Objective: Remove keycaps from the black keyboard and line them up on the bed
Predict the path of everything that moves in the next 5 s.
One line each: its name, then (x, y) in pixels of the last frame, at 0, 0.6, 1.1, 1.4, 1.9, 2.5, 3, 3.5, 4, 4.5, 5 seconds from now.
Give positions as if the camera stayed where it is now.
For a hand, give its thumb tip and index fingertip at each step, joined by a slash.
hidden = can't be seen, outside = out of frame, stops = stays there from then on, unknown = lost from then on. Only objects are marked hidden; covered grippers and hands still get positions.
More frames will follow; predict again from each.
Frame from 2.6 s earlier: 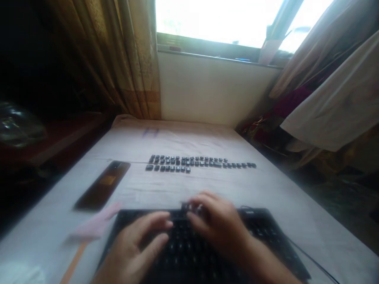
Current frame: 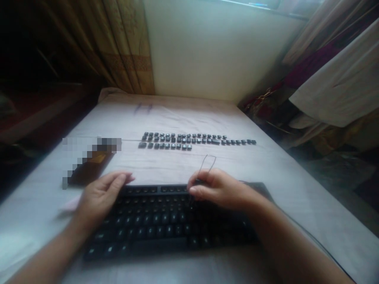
wire keycap puller: (198, 180) (197, 194) (200, 194) (213, 180) (203, 191) (199, 197) (178, 212) (211, 159) (204, 142) (203, 143) (240, 133)
black keycap: hidden hidden hidden (191, 202) (177, 203) (172, 207) (167, 212) (195, 160) (198, 148) stops
left hand: (126, 176)/(130, 175) (126, 176)/(130, 176) (126, 176)/(130, 176) (126, 176)/(131, 176) (157, 211)/(160, 198) (165, 218)/(172, 206) (166, 215)/(168, 208) (144, 201)/(148, 188) (121, 174)/(126, 172) stops
right hand: (190, 192)/(189, 194) (188, 204)/(183, 204) (188, 203)/(185, 207) (195, 192)/(195, 196) (186, 198)/(183, 202) (184, 200)/(176, 204) (172, 217)/(169, 209) (198, 165)/(195, 162) (198, 149)/(196, 146) (197, 150)/(195, 145) (230, 126)/(222, 143)

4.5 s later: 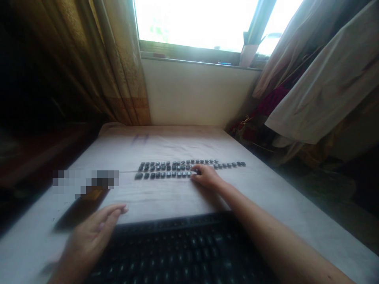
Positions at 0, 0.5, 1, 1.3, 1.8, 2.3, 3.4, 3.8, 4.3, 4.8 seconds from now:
wire keycap puller: (198, 169) (226, 162) (219, 186) (209, 206) (205, 224) (196, 230) (218, 206) (207, 227) (196, 249) (186, 256)
black keycap: hidden hidden hidden hidden hidden hidden (200, 233) (183, 247) (169, 261) (166, 259)
left hand: (119, 212)/(123, 208) (121, 212)/(124, 210) (124, 212)/(124, 212) (123, 213)/(124, 212) (122, 213)/(124, 211) (123, 213)/(125, 212) (123, 213)/(125, 213) (158, 255)/(160, 235) (169, 265)/(173, 255) (170, 264)/(169, 252)
right hand: (193, 176)/(190, 171) (216, 156)/(213, 171) (211, 179)/(211, 200) (198, 219)/(199, 219) (198, 236)/(194, 240) (191, 241)/(194, 246) (206, 214)/(202, 222) (193, 236)/(186, 241) (181, 256)/(171, 257) (178, 260)/(172, 254)

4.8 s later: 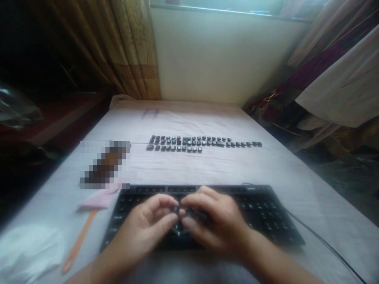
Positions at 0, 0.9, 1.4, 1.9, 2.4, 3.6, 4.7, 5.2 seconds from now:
wire keycap puller: (195, 213) (219, 145) (214, 146) (218, 145) (261, 152) (217, 187) (213, 190) (235, 168)
black keycap: (178, 212) (210, 149) (205, 149) stops
left hand: (180, 218)/(178, 209) (142, 182)/(145, 174) (140, 181)/(143, 176) (138, 179)/(141, 175) (143, 177)/(142, 176) (138, 177)/(138, 177) stops
right hand: (188, 215)/(183, 210) (213, 150)/(210, 149) (208, 152)/(204, 148) (211, 147)/(208, 145) (258, 137)/(242, 157) (210, 196)/(207, 198) (206, 197)/(206, 201) (221, 175)/(219, 185)

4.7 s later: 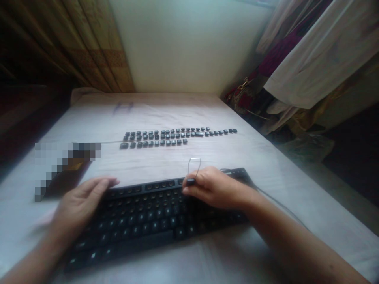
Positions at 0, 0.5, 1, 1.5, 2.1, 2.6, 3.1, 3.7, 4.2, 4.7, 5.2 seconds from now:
wire keycap puller: (191, 181) (207, 158) (195, 176) (194, 179) (177, 193) (206, 144) (198, 135) (196, 136) (208, 133) (241, 141) (245, 144)
black keycap: hidden (193, 185) (174, 192) (173, 194) (166, 194) (193, 147) (190, 141) stops
left hand: (108, 181)/(112, 181) (109, 181)/(112, 181) (148, 207)/(150, 193) (172, 199)/(174, 194) (171, 197)/(169, 194) (145, 184)/(149, 176) (142, 181)/(147, 183) (142, 182)/(147, 183) (143, 181)/(147, 182) (145, 183)/(146, 186) (145, 182)/(143, 186)
right hand: (183, 191)/(185, 194) (193, 166)/(193, 176) (180, 183)/(178, 189) (182, 181)/(174, 182) (169, 197)/(166, 195) (195, 151)/(193, 148) (192, 142)/(190, 139) (192, 143)/(189, 140) (197, 134)/(197, 138) (238, 131)/(230, 143) (242, 128)/(236, 146)

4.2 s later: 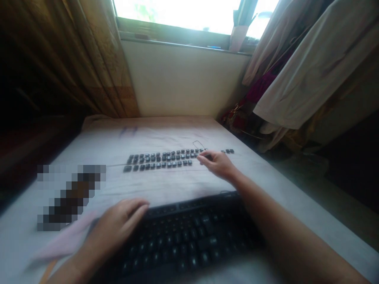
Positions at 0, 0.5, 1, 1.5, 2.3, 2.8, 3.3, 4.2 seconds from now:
wire keycap puller: (207, 156) (237, 165) (241, 167) (236, 171) (211, 181) (206, 194) (202, 213) (213, 223)
left hand: (146, 207)/(149, 206) (147, 209)/(148, 211) (148, 208)/(145, 212) (149, 208)/(146, 209) (140, 199)/(138, 198) (143, 192)/(142, 193) (141, 193)/(141, 193) (141, 195)/(143, 193)
right hand: (196, 158)/(197, 161) (233, 155)/(227, 166) (237, 153)/(233, 169) (231, 157)/(228, 171) (206, 190)/(205, 188) (201, 203)/(199, 204) (197, 216)/(196, 221) (199, 222)/(198, 226)

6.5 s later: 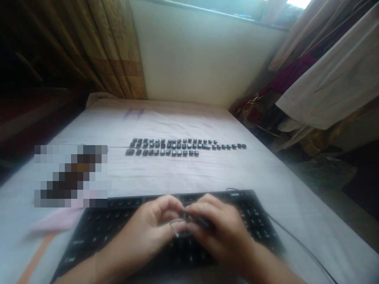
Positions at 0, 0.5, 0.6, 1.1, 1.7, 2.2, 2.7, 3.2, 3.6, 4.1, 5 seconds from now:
wire keycap puller: (198, 221) (221, 153) (216, 150) (211, 150) (219, 148) (254, 178) (231, 196) (233, 214) (231, 211) (229, 215) (234, 220)
black keycap: (184, 215) (208, 153) (206, 153) stops
left hand: (190, 225)/(185, 219) (167, 205)/(175, 198) (167, 205)/(176, 196) (168, 206)/(176, 199) (168, 206)/(175, 197) (171, 208)/(174, 196) stops
right hand: (191, 222)/(184, 215) (210, 157)/(207, 155) (208, 154)/(206, 152) (205, 155)/(201, 151) (210, 149)/(209, 150) (251, 160)/(240, 182) (222, 202)/(215, 202) (219, 217)/(215, 221) (219, 216)/(214, 218) (216, 218)/(211, 222) (223, 221)/(215, 224)

